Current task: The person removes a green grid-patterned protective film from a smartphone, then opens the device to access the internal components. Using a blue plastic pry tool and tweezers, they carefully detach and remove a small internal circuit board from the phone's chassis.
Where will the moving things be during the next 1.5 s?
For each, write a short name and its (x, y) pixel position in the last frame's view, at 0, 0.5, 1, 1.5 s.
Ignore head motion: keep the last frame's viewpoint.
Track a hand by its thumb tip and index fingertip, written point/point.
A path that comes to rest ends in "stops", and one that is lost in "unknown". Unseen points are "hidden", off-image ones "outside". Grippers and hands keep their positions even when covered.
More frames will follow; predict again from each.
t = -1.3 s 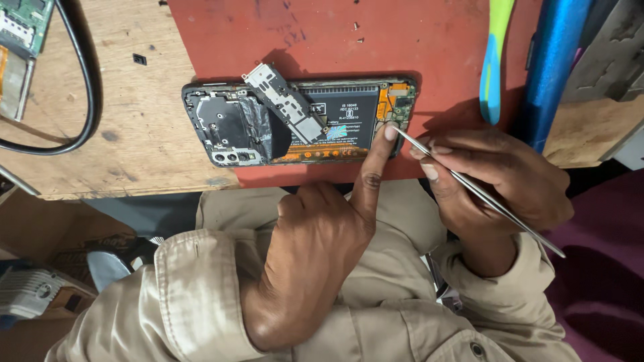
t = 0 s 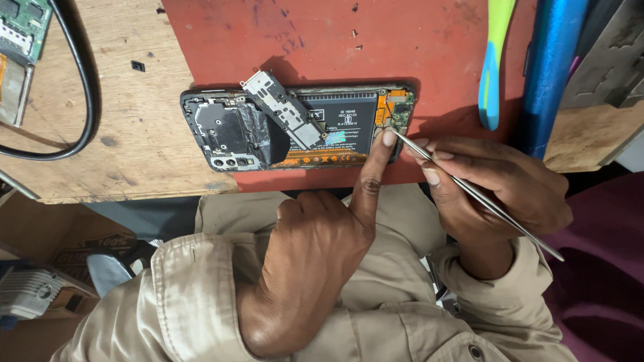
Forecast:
metal tweezers: (477, 194) (493, 199) (466, 102) (453, 103)
small black and silver phone board module: (283, 109) (283, 109) (290, 118) (353, 175)
left hand: (326, 206)/(375, 137) (344, 219)/(382, 150) (317, 161)/(256, 90) (324, 176)/(326, 173)
right hand: (423, 159)/(446, 152) (444, 160)/(470, 158) (441, 138)/(477, 164) (454, 161)/(479, 155)

